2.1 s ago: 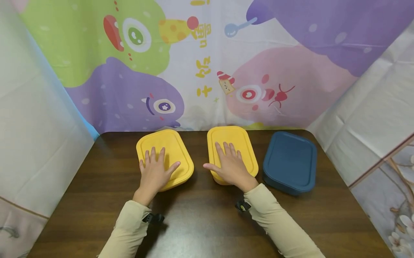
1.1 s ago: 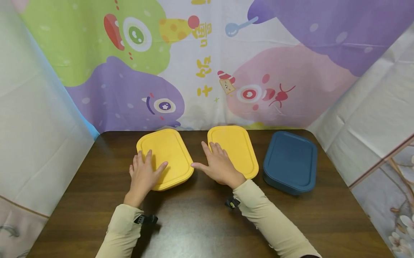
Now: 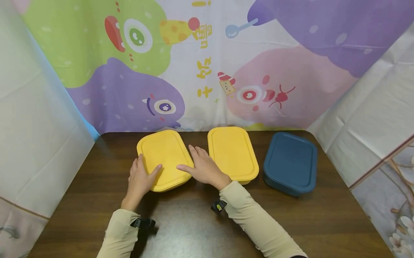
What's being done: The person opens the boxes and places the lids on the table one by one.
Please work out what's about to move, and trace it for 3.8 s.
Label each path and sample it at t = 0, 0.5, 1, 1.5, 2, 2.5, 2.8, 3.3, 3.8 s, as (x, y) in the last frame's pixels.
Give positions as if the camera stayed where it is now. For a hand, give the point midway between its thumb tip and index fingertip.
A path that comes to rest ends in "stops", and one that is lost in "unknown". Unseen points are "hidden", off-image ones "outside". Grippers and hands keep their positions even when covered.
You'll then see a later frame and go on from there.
right hand: (184, 154) (181, 157) (183, 157) (186, 159) (185, 161) (184, 162) (183, 164) stops

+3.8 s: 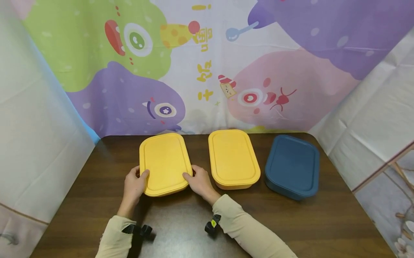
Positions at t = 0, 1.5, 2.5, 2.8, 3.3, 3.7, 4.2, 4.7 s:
yellow plastic lid: (165, 163) (155, 165) (140, 169) (139, 170) (139, 170) (142, 168) stops
yellow plastic box base: (167, 193) (156, 197) (140, 202) (140, 202) (139, 202) (141, 200) stops
left hand: (146, 166) (135, 167) (120, 171) (119, 172) (119, 172) (121, 170) stops
right hand: (184, 169) (176, 171) (161, 176) (160, 177) (160, 177) (161, 177) stops

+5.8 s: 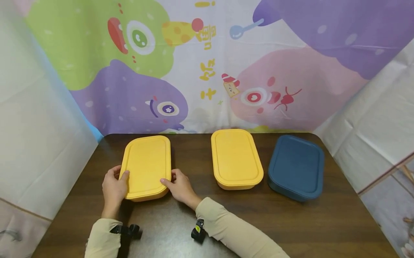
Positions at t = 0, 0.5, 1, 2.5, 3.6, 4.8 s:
left hand: (125, 166) (128, 167) (143, 168) (161, 182) (161, 188) (161, 188)

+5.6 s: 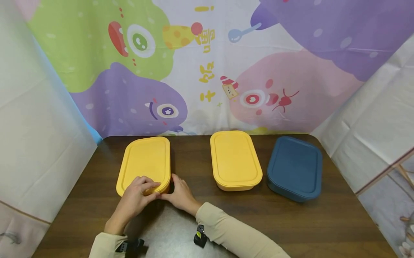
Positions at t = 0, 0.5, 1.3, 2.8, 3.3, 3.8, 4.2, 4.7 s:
yellow plastic lid: (146, 166) (145, 165) (142, 160) (123, 146) (115, 151) (110, 152) (107, 153) (105, 155)
yellow plastic box base: (162, 191) (162, 190) (156, 181) (145, 171) stops
left hand: (161, 186) (159, 183) (153, 174) (114, 160) (102, 160) (94, 160) (91, 161) (87, 162)

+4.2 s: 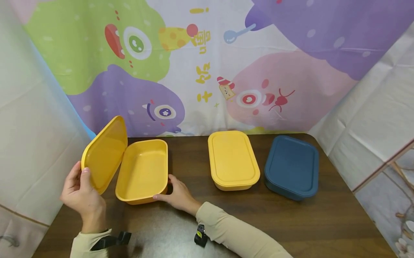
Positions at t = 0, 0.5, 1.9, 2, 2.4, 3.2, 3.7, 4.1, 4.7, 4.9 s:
yellow plastic lid: (105, 155) (103, 157) (99, 163) (99, 164) (100, 165) (97, 167) stops
left hand: (88, 162) (84, 163) (78, 170) (78, 170) (79, 170) (77, 178) (76, 182) (77, 186) (79, 189) (79, 189)

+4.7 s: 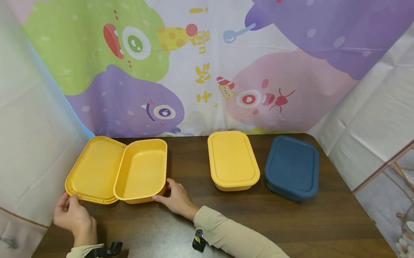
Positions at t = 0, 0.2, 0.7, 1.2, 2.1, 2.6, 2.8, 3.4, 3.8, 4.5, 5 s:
yellow plastic lid: (96, 170) (96, 170) (95, 172) (96, 173) (99, 177) stops
left hand: (78, 189) (78, 190) (76, 194) (77, 195) (80, 201) (79, 202) (80, 202) (81, 196) (89, 187) (115, 171) (132, 167)
right hand: (160, 185) (160, 186) (160, 185) (160, 185) (161, 184) (161, 184) (162, 184) (163, 183) (165, 181) (167, 178) (170, 173)

